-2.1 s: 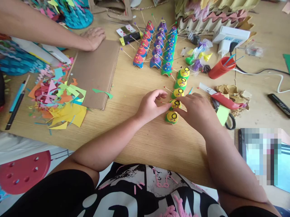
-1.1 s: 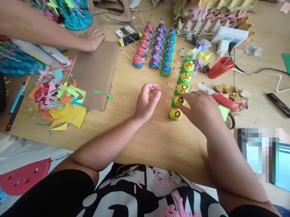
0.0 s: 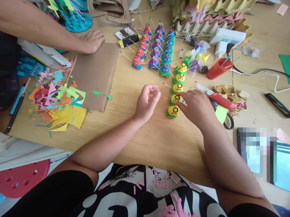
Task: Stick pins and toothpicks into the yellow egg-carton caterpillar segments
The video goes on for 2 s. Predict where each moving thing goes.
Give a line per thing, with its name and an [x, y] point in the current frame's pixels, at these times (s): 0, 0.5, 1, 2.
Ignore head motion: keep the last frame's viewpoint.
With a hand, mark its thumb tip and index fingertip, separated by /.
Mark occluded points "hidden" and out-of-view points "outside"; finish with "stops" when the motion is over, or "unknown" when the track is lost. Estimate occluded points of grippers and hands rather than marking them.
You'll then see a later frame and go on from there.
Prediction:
left hand: [159, 91]/[157, 89] [160, 91]/[158, 89] [157, 90]/[157, 88] [178, 103]/[179, 89]
right hand: [176, 101]/[176, 97] [175, 102]/[174, 98] [181, 97]/[179, 91] [193, 84]/[186, 81]

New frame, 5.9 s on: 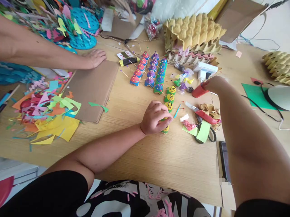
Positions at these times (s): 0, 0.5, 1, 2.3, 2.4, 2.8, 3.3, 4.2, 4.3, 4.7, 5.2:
wooden toothpicks: hidden hidden hidden [185, 124] [182, 120] [182, 125] [179, 132] [175, 131] [176, 132] [176, 132] [178, 132]
left hand: [172, 118]/[172, 118] [172, 118]/[171, 117] [172, 118]/[171, 118] [169, 111]/[167, 111] [169, 110]/[168, 110] [164, 128]/[163, 120] [168, 143]/[167, 133] [168, 138]/[163, 129] stops
right hand: [203, 89]/[205, 88] [203, 86]/[209, 89] [205, 81]/[210, 82] [192, 118]/[184, 122] [184, 121]/[177, 123] [186, 125]/[179, 125] [176, 133]/[174, 129] [171, 134]/[170, 130] [171, 135]/[169, 131] [171, 135]/[170, 132] [183, 131]/[179, 127]

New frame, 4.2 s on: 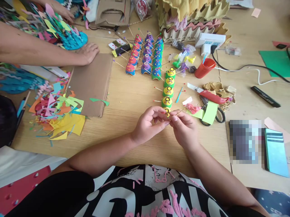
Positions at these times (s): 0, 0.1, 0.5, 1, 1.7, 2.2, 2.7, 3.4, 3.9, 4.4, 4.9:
left hand: [169, 122]/[164, 114] [169, 122]/[164, 114] [170, 122]/[163, 113] [167, 122]/[162, 112] [167, 122]/[162, 113] [166, 121]/[162, 114] [165, 120]/[162, 113] [166, 122]/[164, 112] [164, 120]/[163, 111] [167, 123]/[164, 112] [163, 118]/[161, 109]
right hand: [172, 117]/[171, 114] [171, 118]/[169, 115] [172, 118]/[170, 116] [184, 112]/[180, 109] [171, 119]/[172, 115] [170, 118]/[173, 117] [171, 117]/[173, 117] [171, 117]/[174, 121] [178, 113]/[180, 119] [172, 117]/[174, 121] [170, 117]/[172, 120]

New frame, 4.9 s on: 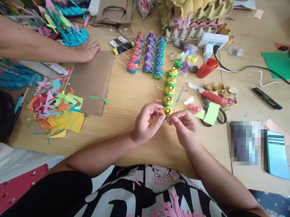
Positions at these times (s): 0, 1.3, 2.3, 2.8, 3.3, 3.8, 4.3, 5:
wooden toothpicks: [178, 117] [167, 115] [185, 111] [172, 115] [172, 115] [171, 116] [171, 115] [173, 113]
left hand: [165, 118]/[163, 108] [164, 115]/[159, 106] [155, 116]/[156, 108] [163, 115]/[165, 113] [164, 117]/[166, 117] [164, 118]/[166, 119] [163, 118]/[165, 119] [164, 118]/[164, 117]
right hand: [172, 117]/[174, 120] [168, 120]/[166, 123] [184, 112]/[180, 119] [172, 117]/[171, 120] [170, 119]/[169, 118] [171, 117]/[171, 117] [175, 116]/[171, 116] [176, 115]/[172, 115]

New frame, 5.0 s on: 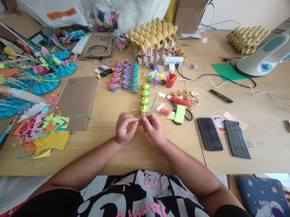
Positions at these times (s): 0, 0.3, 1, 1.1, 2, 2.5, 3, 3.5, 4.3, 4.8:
left hand: [137, 122]/[138, 121] [135, 119]/[137, 117] [137, 117]/[138, 116] [137, 117]/[138, 116] [134, 116]/[135, 114] [131, 115]/[135, 114] [135, 116]/[136, 114] [134, 116]/[135, 116] [135, 116]/[137, 116] [136, 117]/[137, 116]
right hand: [142, 117]/[142, 118] [146, 113]/[148, 115] [143, 117]/[145, 112] [142, 117]/[145, 113] [140, 120]/[140, 115] [142, 119]/[139, 114] [143, 120]/[138, 116] [140, 122]/[136, 118] [143, 116]/[142, 116] [142, 117]/[142, 116]

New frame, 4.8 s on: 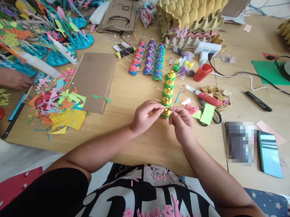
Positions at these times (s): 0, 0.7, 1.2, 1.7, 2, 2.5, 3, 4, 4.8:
wooden toothpicks: [171, 110] [168, 111] [169, 111] [167, 113] [166, 114] [166, 114] [166, 116] [168, 117] [169, 122]
left hand: [164, 110]/[165, 109] [163, 109]/[167, 108] [164, 111]/[165, 104] [165, 112]/[163, 110] [165, 113]/[163, 112] [166, 114]/[164, 112] [168, 117]/[163, 116] [167, 117]/[167, 115] [167, 118]/[168, 116]
right hand: [172, 111]/[170, 110] [169, 113]/[166, 111] [170, 114]/[168, 111] [167, 114]/[167, 112] [167, 115]/[166, 113] [166, 116]/[165, 115] [164, 119]/[164, 118] [167, 115]/[167, 119] [168, 114]/[167, 119]

